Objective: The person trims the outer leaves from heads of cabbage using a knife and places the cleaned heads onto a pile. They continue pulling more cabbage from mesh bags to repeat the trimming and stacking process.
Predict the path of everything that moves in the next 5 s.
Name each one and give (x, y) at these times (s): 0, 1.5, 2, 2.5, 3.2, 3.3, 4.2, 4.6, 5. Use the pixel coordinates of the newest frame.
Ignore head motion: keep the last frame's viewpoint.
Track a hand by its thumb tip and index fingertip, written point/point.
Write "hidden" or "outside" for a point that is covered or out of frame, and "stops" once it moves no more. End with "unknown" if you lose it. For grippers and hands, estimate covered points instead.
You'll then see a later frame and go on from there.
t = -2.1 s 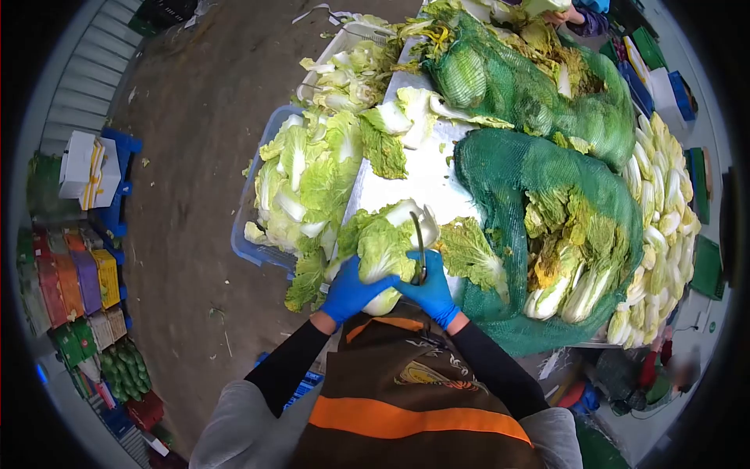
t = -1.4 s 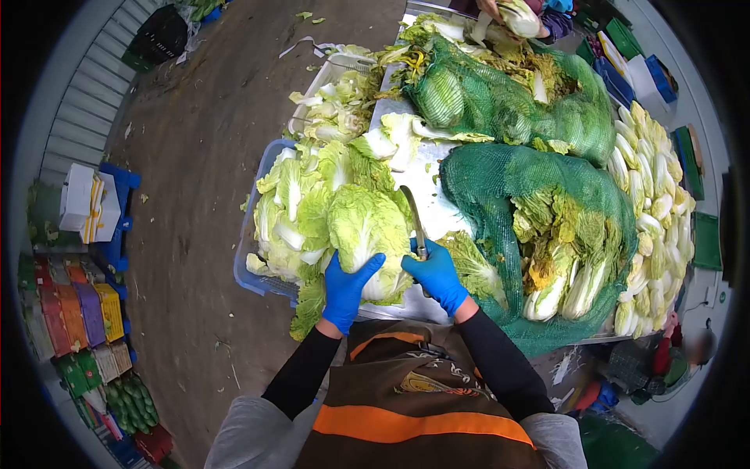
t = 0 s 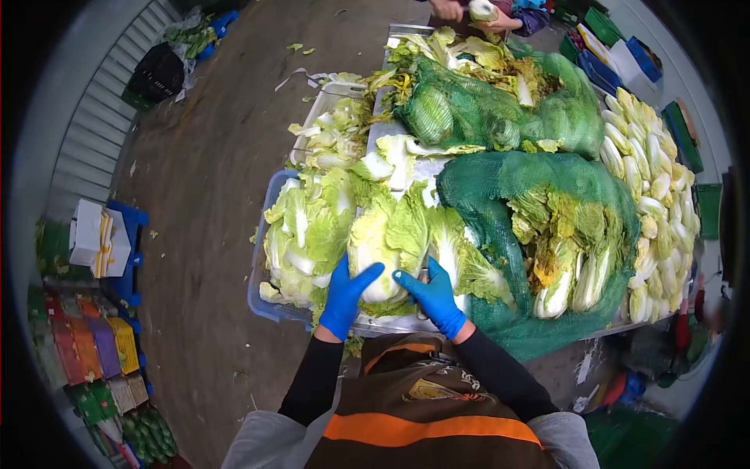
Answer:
curved knife: (425, 265) (457, 216) (452, 220) (440, 215) (435, 291) (445, 298) (495, 224) (489, 217) (458, 279)
pale green napa cabbage: (382, 252) (396, 268) (401, 278) (396, 284) (328, 226) (314, 223) (426, 259) (421, 263) (350, 228)
left hand: (366, 261)/(365, 244) (371, 256)/(408, 254) (381, 265)/(415, 265) (367, 263)/(396, 265) (306, 234)/(331, 213) (294, 231)/(323, 208) (402, 263)/(398, 228) (383, 257)/(421, 261) (323, 233)/(356, 217)
right hand: (399, 272)/(404, 258) (446, 228)/(438, 214) (432, 240)/(430, 232) (428, 241)/(426, 232) (442, 330)/(436, 327) (442, 332)/(435, 325) (464, 233)/(466, 224) (466, 221)/(467, 219) (451, 319)/(447, 312)

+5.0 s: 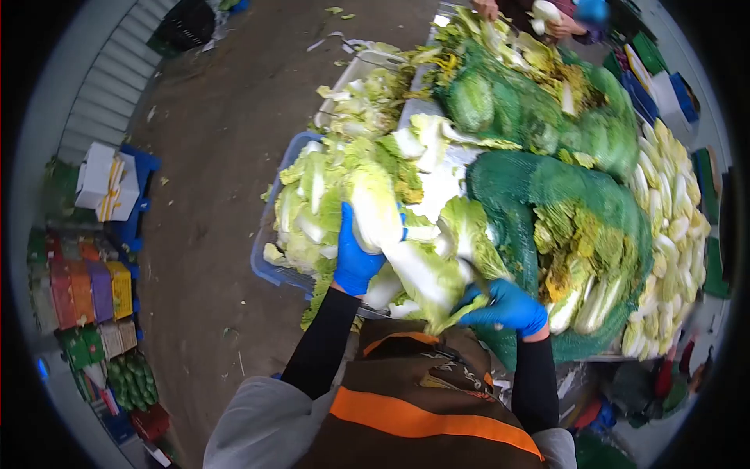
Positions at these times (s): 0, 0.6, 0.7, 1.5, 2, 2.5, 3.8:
curved knife: (478, 281) (481, 249) (479, 296) (595, 320) (639, 321) (648, 325) hidden
pale green napa cabbage: (373, 205) (374, 199) (465, 225) (585, 265) (626, 273) (634, 282) (634, 275)
broad white-ribbed cabbage leaf: (427, 281) (411, 296) (411, 296) hidden hidden hidden hidden
left hand: (343, 207)/(380, 195) (318, 225)/(358, 196) (394, 253)/(427, 232) (380, 189)/(358, 173) (666, 288)/(669, 275) (663, 287)/(664, 279) (665, 303)/(661, 304)
right hand: (464, 322)/(460, 313) (446, 291)/(455, 247) (473, 277)/(467, 246) (621, 277)/(611, 257) (658, 296)/(642, 276) (666, 307)/(648, 283) (658, 305)/(646, 299)

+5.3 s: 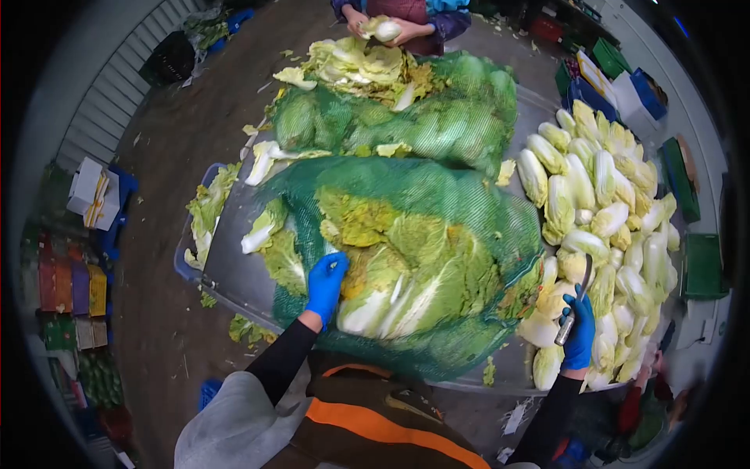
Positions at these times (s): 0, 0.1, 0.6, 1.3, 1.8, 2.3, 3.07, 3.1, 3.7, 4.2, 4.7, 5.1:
curved knife: (579, 295) (562, 296) (410, 296) (298, 263) (255, 241) (244, 248) (254, 247) (255, 246) hidden hidden (255, 216) (250, 227)
leafy green napa cabbage: hidden hidden hidden (204, 242) (204, 250) (222, 248) (222, 248) (221, 248) (225, 245) (228, 242) (223, 229) (226, 235)
left hand: (348, 262)/(346, 256) (346, 268)/(340, 262) (348, 179)/(345, 176) (193, 254)/(203, 227) (208, 234)/(218, 217) (230, 260)/(224, 223) stops
right hand: (576, 298)/(574, 287) (557, 300)/(553, 288) (404, 297)/(402, 288) (285, 267)/(295, 258) (249, 256)/(255, 250) (244, 254)/(249, 253) (261, 264)/(263, 260) (262, 264)/(264, 259) unknown

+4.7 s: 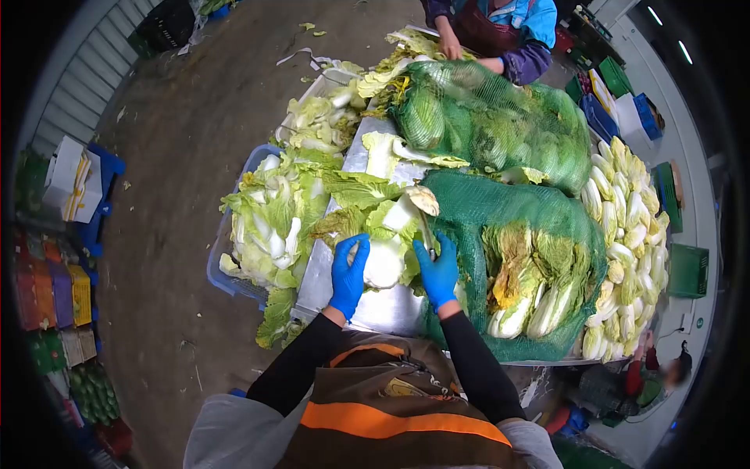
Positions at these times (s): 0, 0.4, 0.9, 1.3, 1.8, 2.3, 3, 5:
curved knife: (427, 234) (425, 250) (388, 249) (384, 270) (395, 279) (428, 271) (326, 178) (664, 280)
leafy green napa cabbage: (384, 252) (384, 260) (372, 252) (377, 256) (366, 246) (335, 272) (266, 271) (666, 269)
left hand: (369, 247)/(366, 239) (297, 232)/(295, 232) (368, 243)/(369, 236) (368, 237)/(368, 231) (363, 231)/(362, 219) (325, 291)/(318, 254) (247, 284)/(288, 272) (474, 263)/(461, 257)
right hand: (416, 246)/(432, 239) (408, 262)/(414, 253) (380, 257)/(388, 247) (365, 288)/(390, 260) (377, 279)/(395, 269) (395, 280)/(409, 274) (304, 199)/(320, 186) (668, 270)/(667, 268)

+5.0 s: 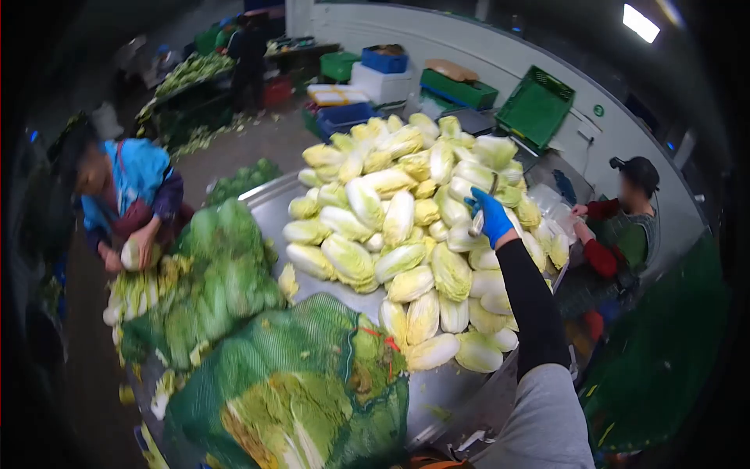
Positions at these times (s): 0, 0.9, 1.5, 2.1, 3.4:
curved knife: (484, 205) (299, 446) outside hidden outside
napa cabbage with yellowed leaves: (272, 434) (286, 451) (276, 454) outside outside
left hand: (204, 465)/(200, 463) outside/(287, 467) outside outside outside/(175, 468)
right hand: (474, 190)/(471, 189) (302, 466)/(302, 458) outside outside outside

